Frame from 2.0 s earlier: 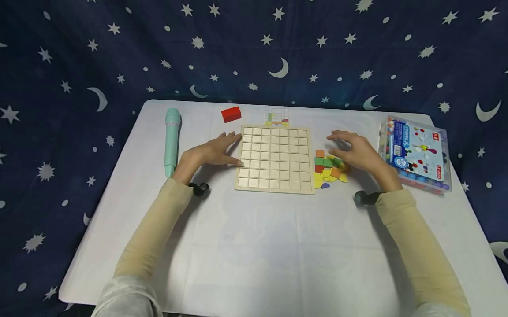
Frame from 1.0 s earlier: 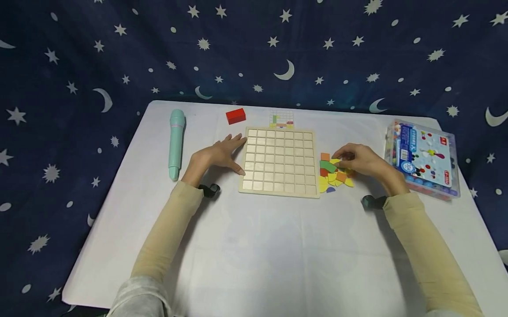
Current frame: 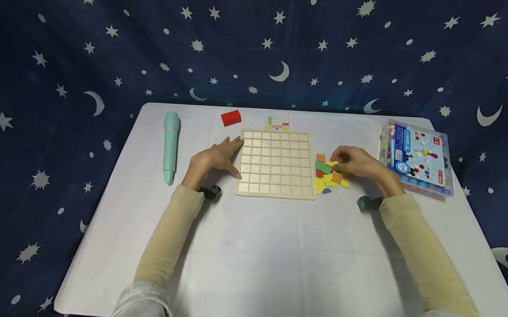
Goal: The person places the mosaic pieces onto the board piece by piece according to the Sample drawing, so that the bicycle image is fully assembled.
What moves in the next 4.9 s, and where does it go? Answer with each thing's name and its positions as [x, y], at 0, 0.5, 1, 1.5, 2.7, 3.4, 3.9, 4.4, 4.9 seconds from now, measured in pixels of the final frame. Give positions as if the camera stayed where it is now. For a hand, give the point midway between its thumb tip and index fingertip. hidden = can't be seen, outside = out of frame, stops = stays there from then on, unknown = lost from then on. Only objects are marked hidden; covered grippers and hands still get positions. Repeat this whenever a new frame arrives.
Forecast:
yellow mosaic piece: [333, 164] [331, 162] [315, 155] [293, 150] [266, 151] stops
right hand: [335, 165] [332, 162] [317, 154] [296, 148] [267, 149] [267, 150] [274, 150] [302, 152] [323, 162]

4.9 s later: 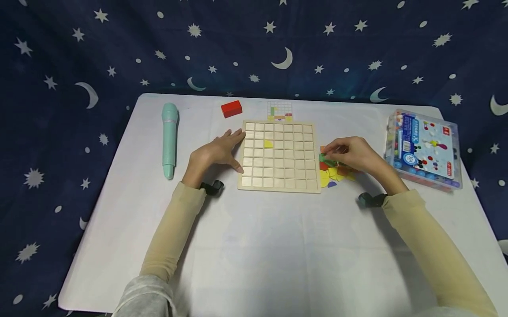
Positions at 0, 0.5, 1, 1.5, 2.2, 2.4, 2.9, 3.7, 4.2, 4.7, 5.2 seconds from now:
green square mosaic piece: [331, 163] [330, 161] [329, 158] [318, 151] [288, 144] [282, 143] [268, 142] [258, 142] stops
right hand: [328, 155] [333, 161] [332, 158] [322, 147] [293, 142] [286, 140] [271, 140] [261, 142] [261, 144] [266, 143] [290, 144]

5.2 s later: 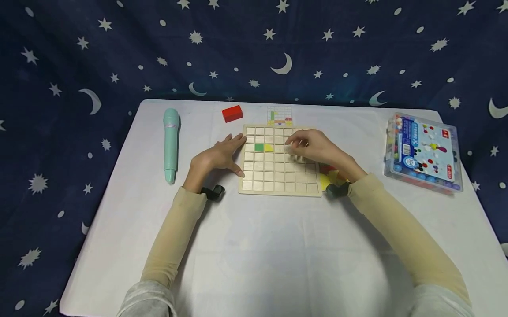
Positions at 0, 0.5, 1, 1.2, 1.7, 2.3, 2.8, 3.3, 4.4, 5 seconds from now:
green square mosaic piece: [323, 161] [323, 161] [323, 161] [323, 161] [324, 163] [323, 160] [305, 153] [283, 154] [259, 155] [258, 156]
right hand: [291, 148] [315, 153] [326, 158] [325, 160] [325, 162] [325, 159] [308, 152] [289, 152] [260, 155] [260, 156]

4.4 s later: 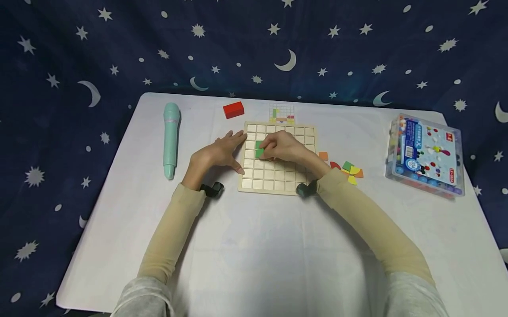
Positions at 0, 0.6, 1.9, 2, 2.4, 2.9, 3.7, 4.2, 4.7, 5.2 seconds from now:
green square mosaic piece: [347, 166] [347, 166] hidden hidden hidden [348, 168] [349, 165] [344, 161] [324, 155] [298, 153]
right hand: [261, 153] [261, 155] [311, 157] [317, 158] [337, 157] [351, 157] [350, 164] [348, 155] [328, 149] [303, 150]

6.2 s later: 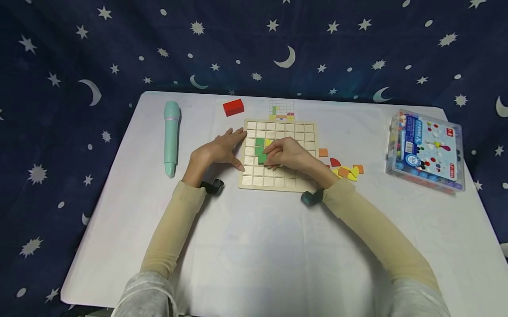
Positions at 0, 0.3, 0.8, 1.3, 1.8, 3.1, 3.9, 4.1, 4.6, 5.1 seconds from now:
yellow mosaic piece: [335, 173] [335, 173] [335, 173] [335, 173] [335, 173] hidden [335, 174] [335, 173] [336, 172] [325, 165]
right hand: [266, 158] [261, 160] [261, 161] [261, 161] [261, 161] [317, 163] [338, 171] [337, 173] [337, 174] [328, 164]

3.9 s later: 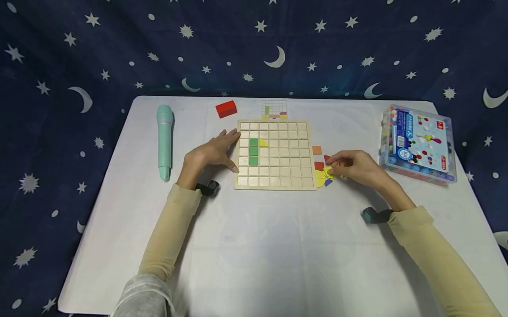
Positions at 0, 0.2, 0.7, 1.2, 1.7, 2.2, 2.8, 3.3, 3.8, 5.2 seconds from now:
yellow mosaic piece: [329, 171] [328, 170] [330, 169] [318, 163] [294, 160] [277, 159] [256, 164] [244, 165] [241, 169] [243, 171]
right hand: [332, 168] [330, 170] [331, 171] [321, 162] [296, 160] [276, 160] [256, 164] [247, 164] [243, 167] [264, 166]

